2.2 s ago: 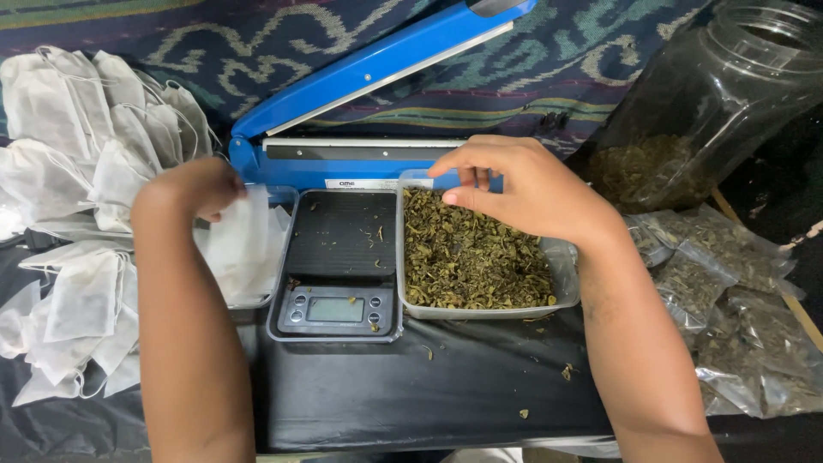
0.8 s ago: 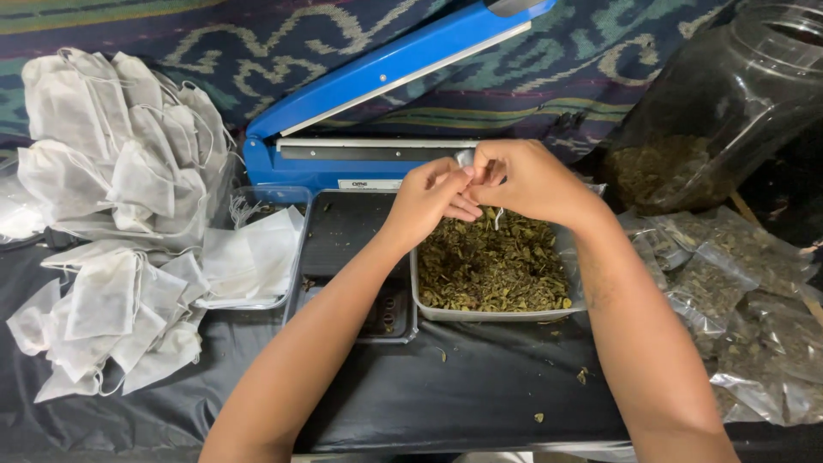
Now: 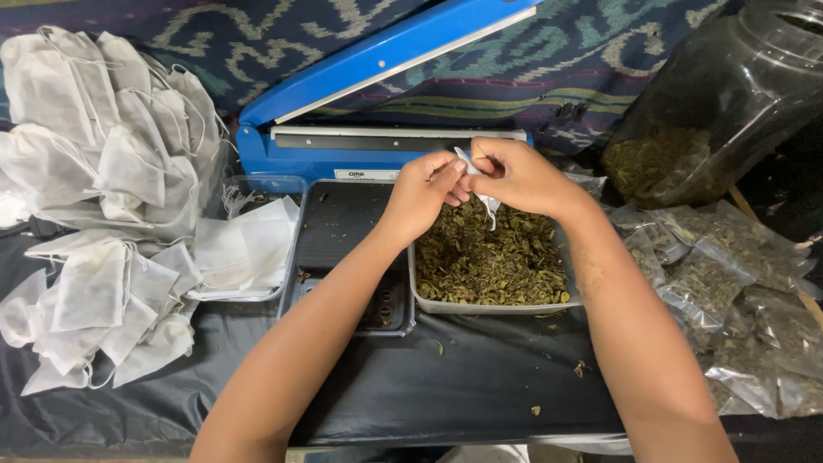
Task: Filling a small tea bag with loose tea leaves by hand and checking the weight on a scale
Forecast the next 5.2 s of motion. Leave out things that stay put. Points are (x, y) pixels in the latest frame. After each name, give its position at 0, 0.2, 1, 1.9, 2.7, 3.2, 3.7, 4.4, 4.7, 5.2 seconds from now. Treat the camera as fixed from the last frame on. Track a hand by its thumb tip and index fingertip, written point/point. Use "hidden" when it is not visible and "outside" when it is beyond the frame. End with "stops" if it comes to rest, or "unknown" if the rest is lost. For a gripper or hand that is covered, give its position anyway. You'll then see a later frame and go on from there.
small white drawstring tea bag: (473, 175) (470, 171) (466, 189) (467, 186) (465, 173) (458, 178) (450, 175) (450, 171) stops
left hand: (461, 162)/(470, 177) (455, 161)/(466, 176) (458, 170)/(444, 185) (476, 215)/(479, 133) (480, 210)/(463, 120) (469, 190)/(478, 139) (463, 181)/(461, 147) (459, 183)/(453, 152) (455, 187)/(445, 143) (473, 193)/(454, 118)
right hand: (469, 184)/(496, 174) (464, 188)/(496, 174) (479, 165)/(465, 176) (474, 182)/(467, 206) (484, 163)/(502, 191) (480, 171)/(493, 194) (448, 171)/(453, 178) (474, 161)/(462, 175) (486, 157)/(468, 169) (481, 161)/(461, 168)

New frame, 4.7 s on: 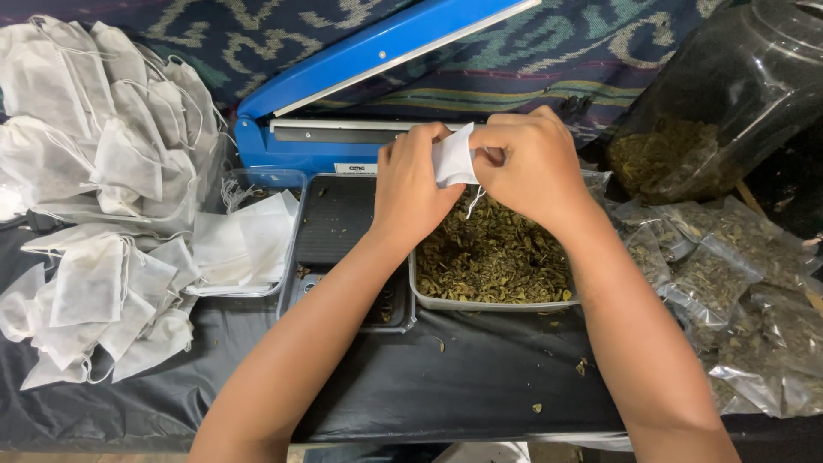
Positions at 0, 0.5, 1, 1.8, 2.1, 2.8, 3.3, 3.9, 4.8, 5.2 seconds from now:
small white drawstring tea bag: (453, 158) (455, 163) (455, 161) (458, 158) (452, 151) (456, 156) (460, 159) (471, 187) (465, 185) (463, 186)
left hand: (456, 182)/(446, 136) (474, 187)/(454, 111) (463, 178)/(456, 146) (468, 170)/(467, 143) (459, 162)/(458, 139) (465, 166)/(465, 146) (462, 179)/(465, 154) (470, 200)/(480, 179) stops
right hand: (487, 151)/(468, 163) (482, 154)/(461, 162) (484, 151)/(462, 147) (503, 112)/(509, 136) (463, 244)/(460, 205) (480, 293)/(468, 265) (501, 234)/(492, 221) (511, 184)/(506, 160) (500, 183)/(492, 179) (491, 189)/(479, 173)

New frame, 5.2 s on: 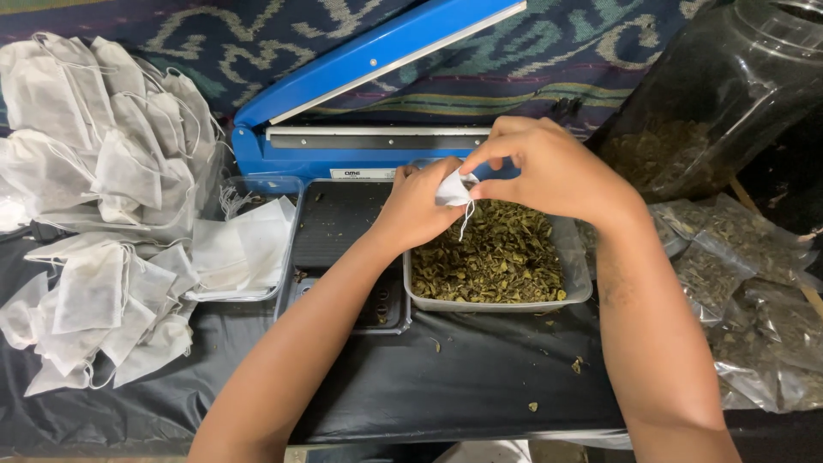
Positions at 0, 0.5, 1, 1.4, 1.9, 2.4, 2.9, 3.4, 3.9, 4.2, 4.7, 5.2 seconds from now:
small white drawstring tea bag: (454, 190) (457, 192) (455, 188) (435, 161) (437, 160) (443, 166) (459, 189) (462, 189) (455, 185) (453, 179) (436, 163) (443, 167)
left hand: (462, 207)/(468, 181) (461, 210)/(470, 186) (476, 202)/(466, 180) (464, 167)/(438, 144) (454, 177)/(435, 146) (455, 188)/(450, 153) (468, 212)/(469, 174) (468, 209)/(459, 173) (465, 206)/(459, 172) (459, 202)/(455, 165) (446, 183)/(433, 149) (448, 189)/(440, 152)
right hand: (479, 192)/(467, 177) (481, 184)/(474, 182) (477, 171)/(460, 166) (489, 207)/(472, 191) (470, 303)/(472, 286) (480, 249)/(474, 237) (477, 189)/(471, 171) (452, 214)/(447, 201) (467, 169)/(468, 166) (484, 155)/(476, 157) (451, 301)/(441, 268) (467, 297)/(468, 279)

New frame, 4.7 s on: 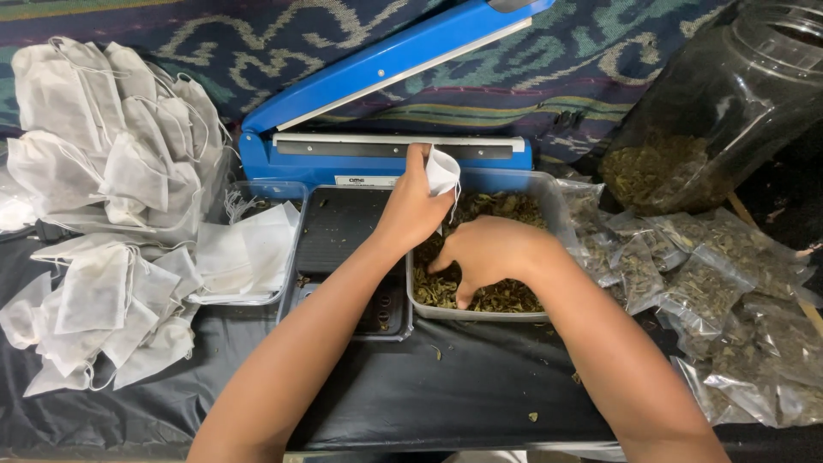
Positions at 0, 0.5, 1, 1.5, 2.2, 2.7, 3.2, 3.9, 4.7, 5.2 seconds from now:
small white drawstring tea bag: (441, 172) (447, 176) (460, 196) (460, 194) (453, 189) (463, 184) (461, 184) (449, 170) (465, 190) (467, 190)
left hand: (450, 192)/(439, 159) (453, 197)/(445, 161) (463, 219)/(471, 184) (461, 215)/(467, 181) (478, 203)/(459, 169) (479, 209)/(472, 183) (476, 212)/(477, 154) (470, 184)/(458, 166) (484, 212)/(475, 178) (489, 210)/(478, 184)
right hand: (454, 308)/(443, 276) (470, 304)/(471, 287) (486, 197)/(485, 184) (490, 177)/(476, 173) (481, 196)/(472, 205) (486, 180)/(482, 190) (478, 191)/(483, 194) (467, 310)/(465, 280) (487, 209)/(484, 193) (493, 176)/(479, 155)

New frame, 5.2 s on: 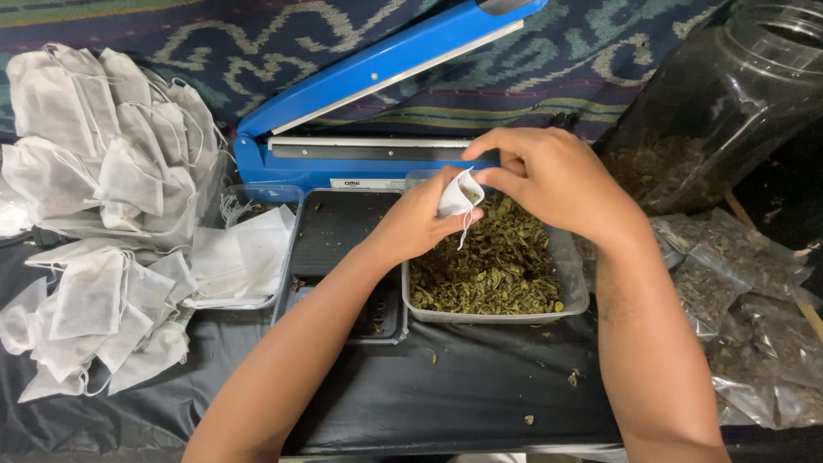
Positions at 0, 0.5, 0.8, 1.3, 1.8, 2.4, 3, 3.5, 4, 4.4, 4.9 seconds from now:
left hand: (481, 214)/(470, 188) (468, 208)/(457, 182) (462, 208)/(455, 178) (466, 221)/(460, 185) (468, 224)/(461, 186) (470, 220)/(462, 185) (461, 204)/(446, 172) (453, 174)/(446, 182) (460, 181)/(446, 186) (458, 179)/(446, 183) (494, 226)/(496, 189)
right hand: (484, 181)/(470, 159) (491, 295)/(482, 260) (487, 298)/(477, 275) (505, 224)/(495, 211) (480, 209)/(464, 182) (483, 189)/(472, 190) (458, 195)/(451, 206) (505, 184)/(500, 184) (474, 227)/(479, 219) (476, 213)/(476, 209) (479, 194)/(470, 195)

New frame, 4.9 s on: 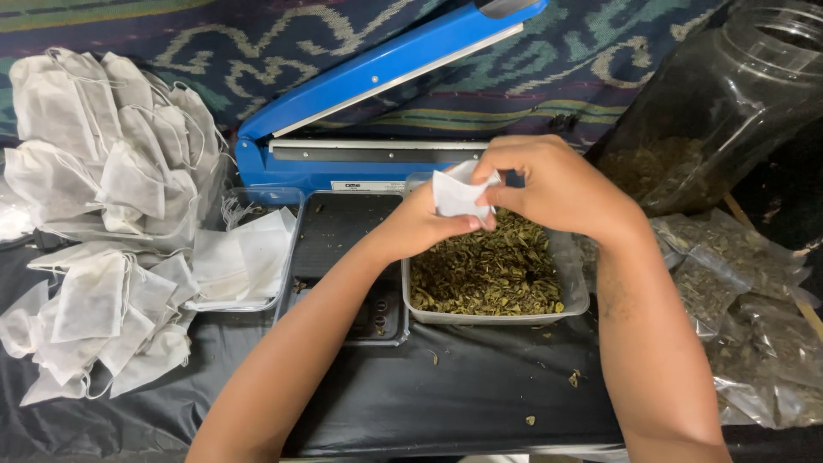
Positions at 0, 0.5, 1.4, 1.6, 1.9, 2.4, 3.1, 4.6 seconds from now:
small white drawstring tea bag: (462, 194) (429, 161) (452, 174) (457, 181) (463, 188) (464, 192) (458, 194) (457, 194)
left hand: (495, 226)/(497, 189) (467, 180)/(461, 157) (464, 196)/(465, 186) (471, 204)/(471, 192) (475, 212)/(477, 197) (474, 216)/(479, 202) (475, 218)/(479, 208) (487, 223)/(491, 194)
right hand: (480, 195)/(471, 196) (471, 279)/(468, 251) (482, 242)/(475, 232) (491, 217)/(483, 202) (502, 193)/(497, 173) (498, 194)/(498, 175) (490, 186)/(478, 177) (487, 193)/(482, 200)

